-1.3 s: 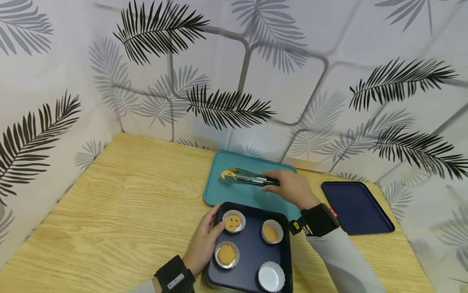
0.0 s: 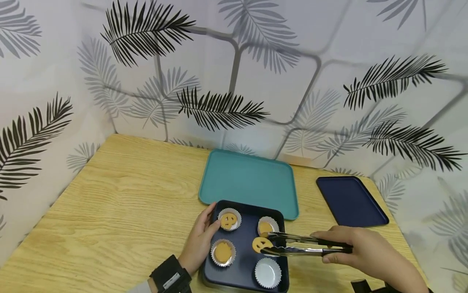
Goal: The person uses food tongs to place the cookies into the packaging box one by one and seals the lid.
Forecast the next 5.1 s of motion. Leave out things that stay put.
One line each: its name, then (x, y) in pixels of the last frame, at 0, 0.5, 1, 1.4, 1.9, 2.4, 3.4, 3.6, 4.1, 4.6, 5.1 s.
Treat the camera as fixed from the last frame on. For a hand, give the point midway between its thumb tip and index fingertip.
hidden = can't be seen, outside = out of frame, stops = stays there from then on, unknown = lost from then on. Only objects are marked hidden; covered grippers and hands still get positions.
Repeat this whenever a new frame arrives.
metal tongs with black handles: (311, 246) (319, 267) (320, 270) (317, 269) (321, 241) (316, 211) (312, 220) (312, 220) (313, 224) stops
round smiley-face cookie: (262, 245) (269, 268) (268, 275) stops
right hand: (312, 239) (320, 260) (319, 262) (316, 261) (318, 233) (313, 208) (307, 216) (307, 217) (330, 202) (326, 208) (333, 206)

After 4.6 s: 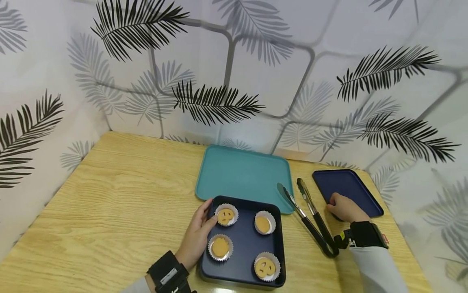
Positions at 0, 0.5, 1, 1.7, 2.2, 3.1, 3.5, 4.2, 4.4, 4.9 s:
navy square box lid: (347, 194) (350, 192) (357, 166) (250, 233) (256, 236) (246, 245) (241, 242) (240, 235) stops
right hand: (323, 201) (329, 199) (360, 185) (280, 224) (285, 224) (272, 235) (271, 225) (268, 208) stops

